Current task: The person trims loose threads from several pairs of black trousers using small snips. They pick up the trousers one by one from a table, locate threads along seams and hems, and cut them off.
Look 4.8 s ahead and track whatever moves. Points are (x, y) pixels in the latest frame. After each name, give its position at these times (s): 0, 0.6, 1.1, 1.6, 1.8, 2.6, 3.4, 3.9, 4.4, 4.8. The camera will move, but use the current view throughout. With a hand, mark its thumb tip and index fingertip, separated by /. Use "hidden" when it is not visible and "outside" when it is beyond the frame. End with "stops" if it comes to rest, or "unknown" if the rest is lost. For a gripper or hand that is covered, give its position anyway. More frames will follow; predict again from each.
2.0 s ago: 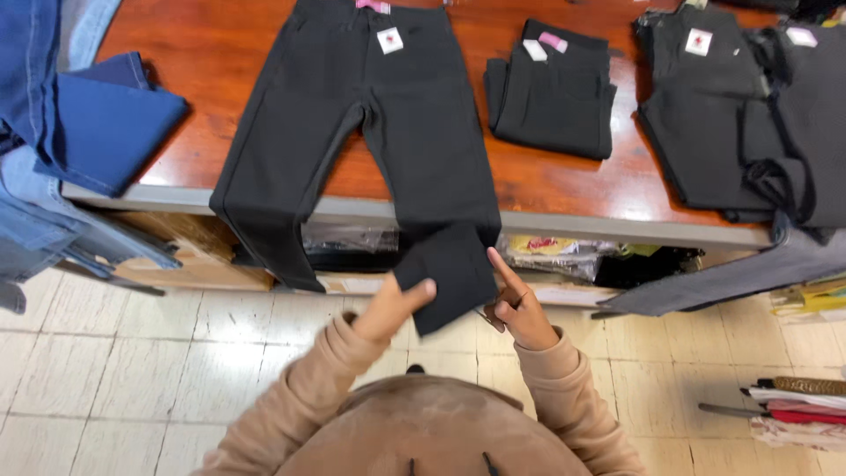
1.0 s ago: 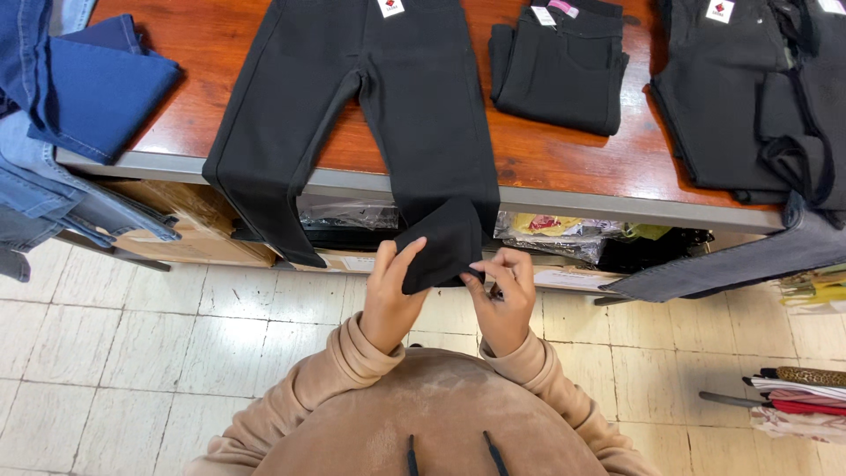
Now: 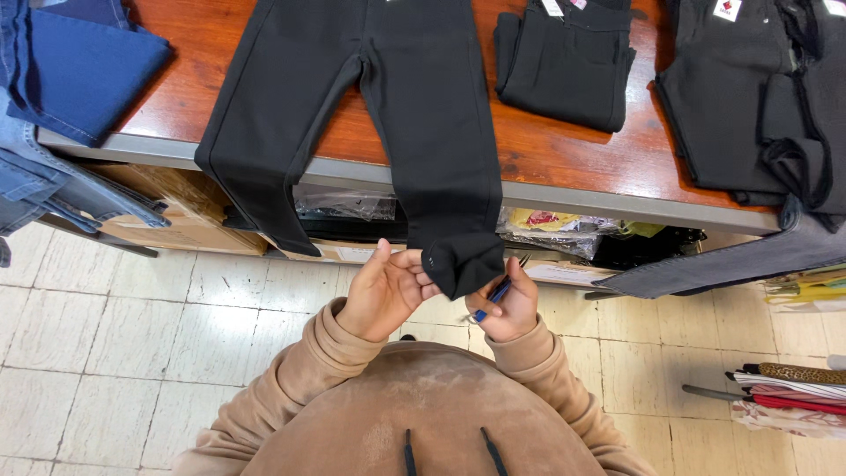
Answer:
black trousers with pink label: (365, 61) (371, 54) (375, 46) (374, 44) (375, 48) (355, 65) (351, 68) (364, 173) (323, 401) outside
blue thread snips with cord: (497, 294) (495, 298) (503, 279) (560, 270) (581, 267) (699, 222) (668, 180) stops
left hand: (382, 242)/(436, 257) (429, 267)/(429, 268) (423, 274)/(443, 268) (440, 278)/(463, 278) (435, 245)/(447, 247) (334, 115)/(324, 95) (326, 101)/(314, 101) (281, 105)/(312, 92) (280, 393)/(282, 466) (249, 431)/(290, 383)
right hand: (515, 260)/(489, 261) (497, 263)/(489, 271) (499, 267)/(488, 256) (508, 261)/(507, 258) (555, 252)/(557, 242) (709, 215)/(695, 209) (592, 170)/(606, 143) (497, 193)/(505, 179) (404, 352)/(380, 338) outside/(274, 423)

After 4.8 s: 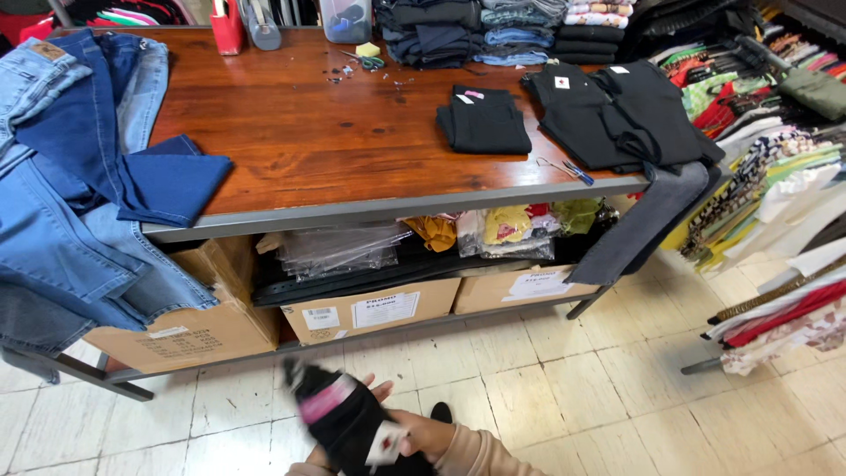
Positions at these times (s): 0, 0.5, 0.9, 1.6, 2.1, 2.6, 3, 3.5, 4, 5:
black trousers with pink label: (350, 423) (356, 360) (372, 342) (361, 368) (365, 364) (361, 366) (288, 425) (253, 463) outside (358, 422)
left hand: (352, 411)/(369, 376) (263, 350)/(255, 361) (265, 327)/(263, 334) (241, 340)/(240, 354) (249, 330)/(243, 320) (239, 321)/(235, 305) (220, 322)/(238, 311) (220, 359)/(241, 324) (400, 436)/(421, 404) (343, 410)/(337, 392)
right hand: (408, 435)/(366, 411) (461, 321)/(463, 310) (490, 300)/(494, 283) (485, 295)/(488, 274) (478, 310)/(483, 303) (467, 335)/(466, 351) (426, 460)/outside outside (385, 437)/(382, 444) (391, 418)/(384, 408)

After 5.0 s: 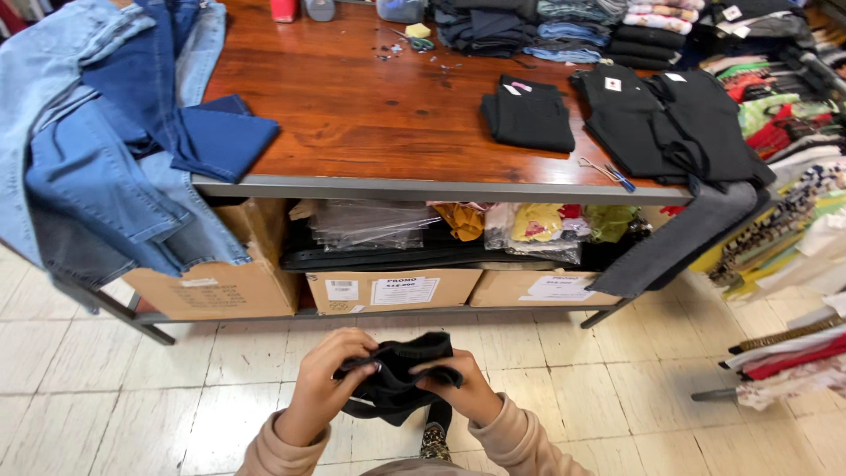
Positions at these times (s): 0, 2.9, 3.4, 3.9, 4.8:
black trousers with pink label: (394, 377) (371, 392) (339, 411) (544, 369) (425, 144)
right hand: (416, 383)/(410, 373) (386, 362)/(380, 356) (398, 378)/(391, 370) (771, 327)/(779, 333) (639, 119)/(615, 139)

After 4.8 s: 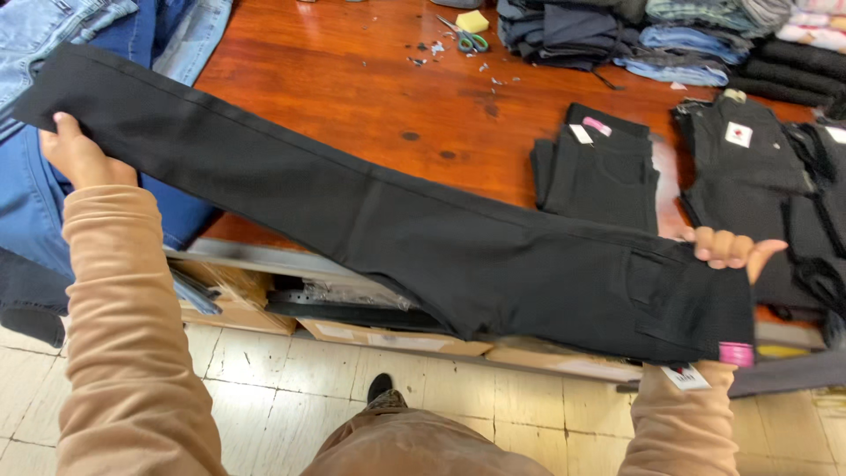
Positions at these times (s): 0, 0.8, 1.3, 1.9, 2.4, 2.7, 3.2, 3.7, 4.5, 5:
black trousers with pink label: (423, 245) (406, 243) (382, 243) (380, 234) (382, 233) (389, 231) (364, 218) (414, 233) (423, 238) (437, 249)
left hand: (63, 112)/(57, 91) (128, 150)/(119, 146) unknown
right hand: (783, 251)/(730, 272) (660, 285)/(664, 267) (621, 289)/(633, 273) (620, 256)/(629, 261) (642, 265)/(638, 261) (629, 258)/(634, 259) (587, 295)/(592, 291) (534, 300)/(539, 286) (549, 301)/(555, 291) (559, 307)/(564, 297)

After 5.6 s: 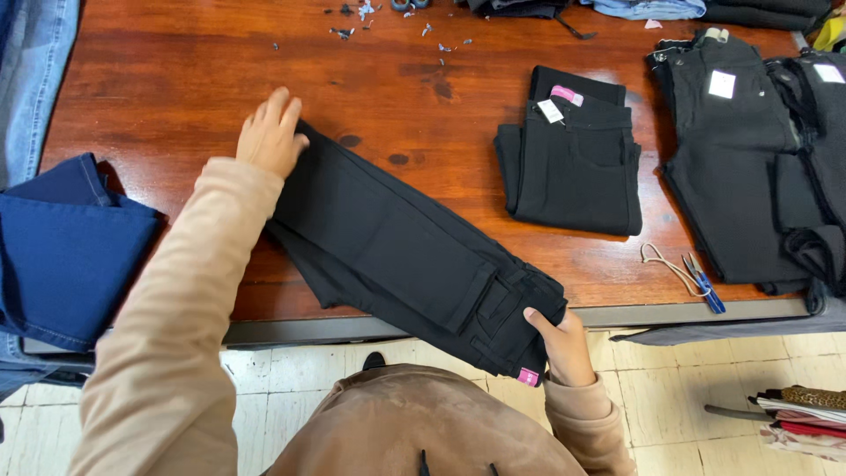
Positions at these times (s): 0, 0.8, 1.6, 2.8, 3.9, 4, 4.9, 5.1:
black trousers with pink label: (403, 251) (399, 279) (359, 238) (363, 259) (417, 262) (468, 258) (704, 133) (610, 134)
left hand: (302, 146)/(302, 108) (389, 294)/(419, 287) (331, 307)/(328, 269) (406, 304)/(400, 252) (372, 282)/(353, 215) (414, 283)/(392, 210) (566, 114)/(575, 117) (568, 131)/(546, 95)
right hand: (528, 311)/(531, 298) (504, 326)/(476, 291) (340, 290)/(328, 252) (402, 185)/(409, 184) (461, 294)/(500, 229) (529, 296)/(546, 232) (727, 182)/(757, 133) (637, 167)/(652, 129)

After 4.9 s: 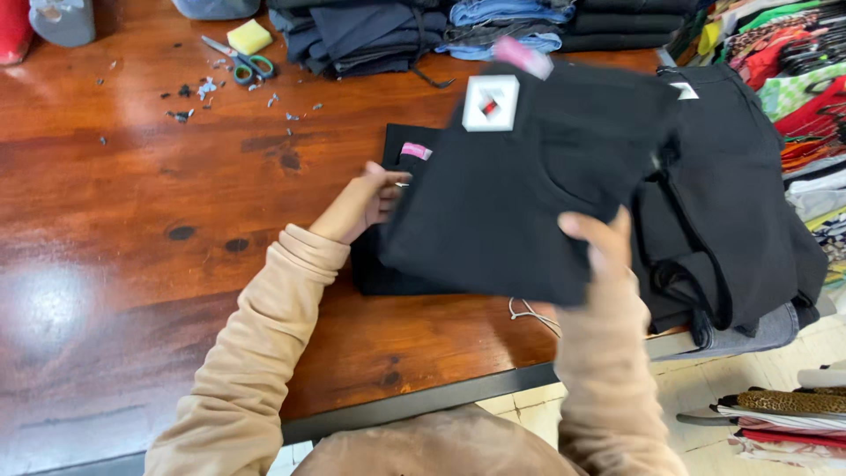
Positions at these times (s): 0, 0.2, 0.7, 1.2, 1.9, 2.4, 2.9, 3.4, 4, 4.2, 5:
black trousers with pink label: (522, 185) (444, 191) (429, 208) stops
left hand: (387, 179)/(404, 177) (381, 201)/(371, 158) (386, 228)/(382, 181) (391, 241)/(365, 205) (377, 235)/(376, 211) (378, 236)/(379, 205) (380, 239)/(365, 212) (380, 244)/(365, 216) (376, 240)/(369, 251) stops
right hand: (548, 236)/(574, 178) (484, 218)/(497, 176) (476, 225)/(488, 178) (487, 231)/(495, 210) (491, 240)/(495, 230) (462, 238)/(461, 240) (474, 247)/(469, 240) (516, 308)/(535, 315) (491, 245)/(485, 242) (482, 266)/(483, 259) (490, 247)/(502, 250)

